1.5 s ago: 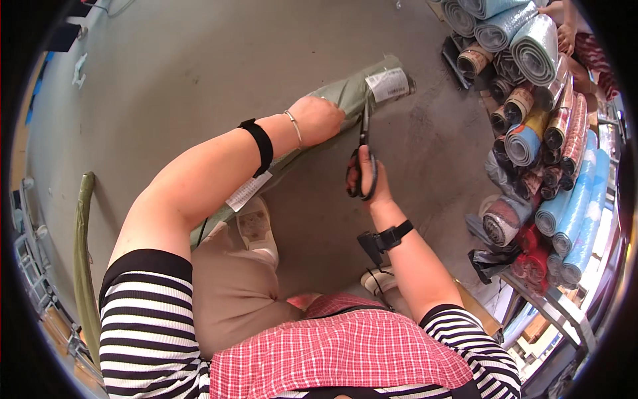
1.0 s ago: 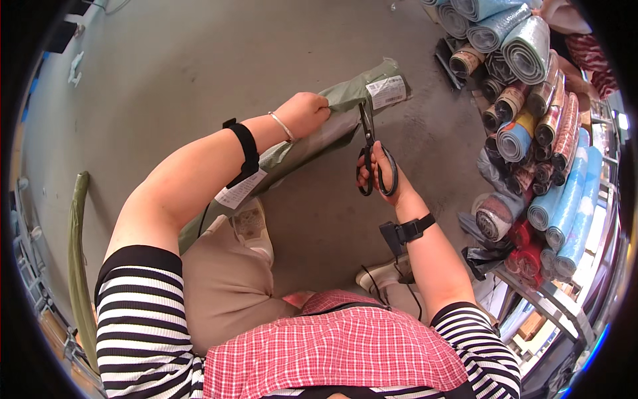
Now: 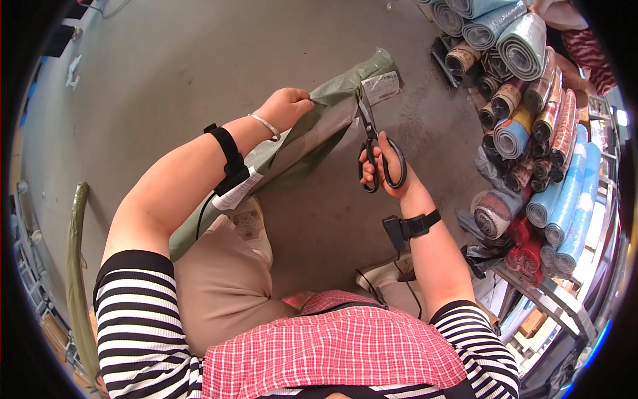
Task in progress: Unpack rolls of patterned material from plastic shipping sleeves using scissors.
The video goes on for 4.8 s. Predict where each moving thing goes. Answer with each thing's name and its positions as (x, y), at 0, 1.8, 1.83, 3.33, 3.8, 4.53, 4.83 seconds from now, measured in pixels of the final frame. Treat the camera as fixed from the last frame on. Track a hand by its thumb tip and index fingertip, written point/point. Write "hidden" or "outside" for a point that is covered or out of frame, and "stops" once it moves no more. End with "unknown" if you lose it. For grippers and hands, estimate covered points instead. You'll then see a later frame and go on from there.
black scissors: (376, 145) (351, 110) (351, 110) (358, 102) (362, 101) (422, 93) (388, 158)
green plastic shipping sleeve: (284, 155) (295, 150) (295, 150) (302, 142) (309, 144) (304, 142) (295, 147)
grey-beige patterned roll: (304, 143) hidden hidden (336, 93) (341, 103) (350, 120) (332, 120)
left hand: (311, 104)/(309, 107) (302, 108)/(299, 113) (304, 111)/(300, 116) (307, 109)/(303, 118) (315, 121)/(307, 128) (304, 146)/(303, 152) (295, 123)/(294, 132)
right hand: (385, 130)/(366, 159) (351, 93)/(335, 117) (350, 93)/(336, 117) (360, 86)/(341, 111) (368, 81)/(346, 106) (416, 77)/(409, 105) (380, 155)/(390, 168)

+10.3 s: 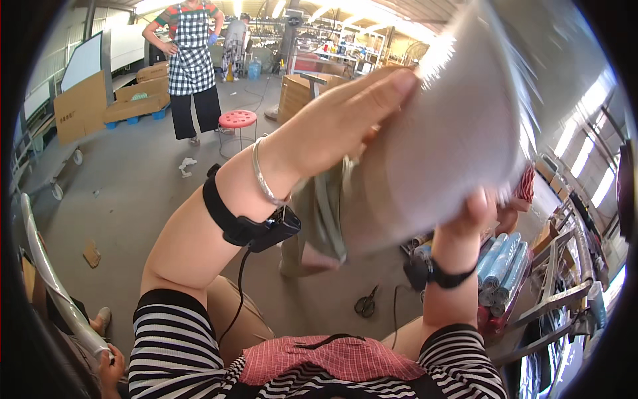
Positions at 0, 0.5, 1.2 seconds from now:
green plastic shipping sleeve: (317, 219) (299, 235) (296, 249)
grey-beige patterned roll: (429, 170) (349, 128) (341, 159)
left hand: (405, 82)/(422, 83) (326, 195)/(316, 146) (307, 228)/(303, 202)
right hand: (475, 171)/(467, 130) (328, 173)/(346, 143) (310, 225)/(321, 204)

